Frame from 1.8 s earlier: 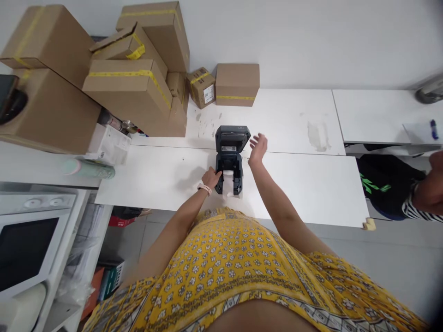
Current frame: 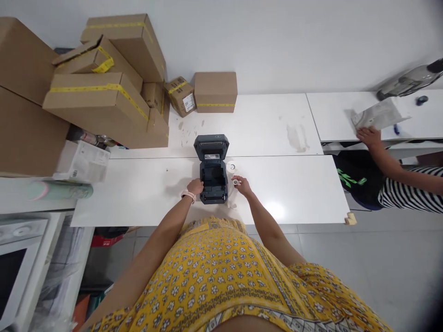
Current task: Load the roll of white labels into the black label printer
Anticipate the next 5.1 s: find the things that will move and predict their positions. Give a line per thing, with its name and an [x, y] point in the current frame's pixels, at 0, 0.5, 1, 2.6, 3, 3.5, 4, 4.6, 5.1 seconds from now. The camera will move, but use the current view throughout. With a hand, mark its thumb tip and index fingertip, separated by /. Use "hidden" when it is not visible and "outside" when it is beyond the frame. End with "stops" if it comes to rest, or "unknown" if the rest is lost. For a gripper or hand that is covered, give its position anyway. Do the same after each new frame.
large white label roll: [232, 167] [233, 168] [232, 162] [210, 181] [188, 208] [188, 208] hidden hidden hidden
left hand: [203, 182]/[202, 185] [202, 183]/[202, 185] [203, 183]/[203, 186] [213, 191]/[208, 191] [212, 195]/[207, 196] [210, 203]/[206, 195] [216, 182]/[218, 169] [215, 187]/[218, 174] [216, 187]/[219, 174]
right hand: [237, 187]/[232, 181] [232, 176]/[237, 163] [227, 170]/[227, 159] [215, 218]/[207, 206] [221, 148]/[225, 133] [218, 175]/[215, 170] [212, 189]/[210, 178] [209, 191]/[202, 179] [208, 191]/[203, 178]

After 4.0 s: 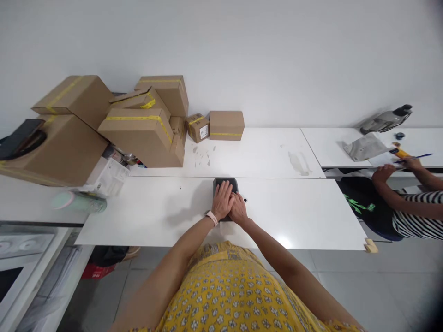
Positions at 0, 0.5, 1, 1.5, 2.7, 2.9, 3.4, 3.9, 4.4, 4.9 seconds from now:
left hand: [231, 198]/[232, 186] [229, 204]/[232, 192] [230, 204]/[233, 191] [230, 204]/[233, 192] [214, 205]/[216, 210] [214, 204]/[216, 209] [212, 203]/[215, 209] [231, 230]/[226, 232] [223, 232]/[220, 230] [211, 202]/[213, 203]
right hand: [226, 205]/[224, 195] [223, 208]/[217, 195] [222, 209]/[218, 194] [225, 208]/[218, 196] [232, 210]/[239, 199] stops

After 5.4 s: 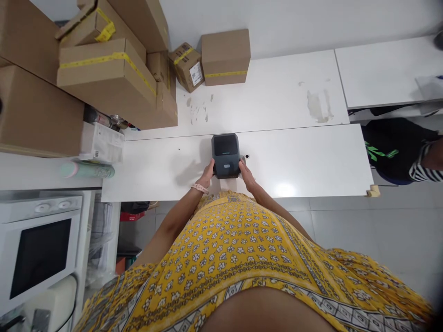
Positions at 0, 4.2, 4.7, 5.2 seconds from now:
small white label roll: [246, 157] [232, 173] [230, 148] [231, 152]
right hand: [240, 162]/[240, 157] [234, 173]/[231, 171] [231, 150]/[232, 145] [232, 152]/[232, 147]

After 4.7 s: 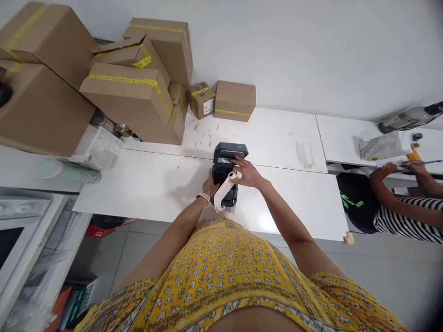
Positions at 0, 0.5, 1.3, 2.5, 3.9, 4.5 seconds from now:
small white label roll: [232, 177] [231, 180] [223, 189] stops
left hand: [223, 182]/[210, 169] [213, 184]/[213, 172] [216, 184]/[214, 174] [215, 184]/[220, 179] stops
right hand: [232, 180]/[233, 175] [232, 181]/[232, 176] [222, 186]/[220, 184] [218, 194]/[221, 173] [218, 211]/[218, 197] [213, 207]/[217, 194]

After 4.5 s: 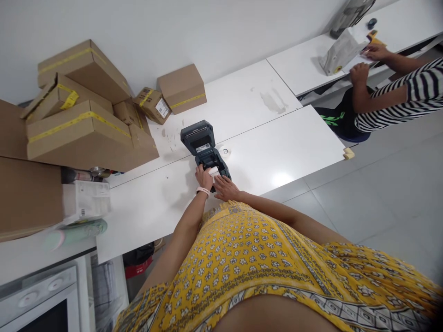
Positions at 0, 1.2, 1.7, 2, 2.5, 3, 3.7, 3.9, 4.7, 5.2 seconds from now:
black label printer: [209, 160] [209, 160] [210, 162] [210, 163] [211, 169] stops
left hand: [207, 174]/[211, 169] [206, 175]/[211, 169] [194, 168]/[198, 161] [176, 135]/[178, 133] [198, 167]/[201, 164] [213, 183]/[199, 179] [214, 186]/[209, 180] unknown
right hand: [214, 196]/[212, 183] [219, 200]/[213, 186] [220, 201]/[215, 190] [224, 153]/[221, 148] [218, 157]/[212, 158] [225, 179]/[220, 170] [215, 179]/[219, 158] [215, 179]/[219, 156] [216, 178]/[220, 157] [217, 179]/[223, 159]

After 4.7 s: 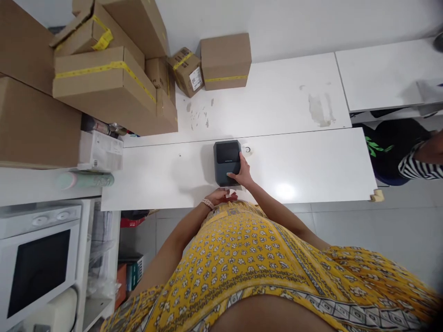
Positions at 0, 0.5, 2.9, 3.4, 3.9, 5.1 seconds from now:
right hand: [229, 173]/[240, 152] [230, 175]/[242, 156] [258, 171]/[257, 165] [253, 161]/[254, 148] [241, 149]/[241, 154] [250, 150]/[249, 143]

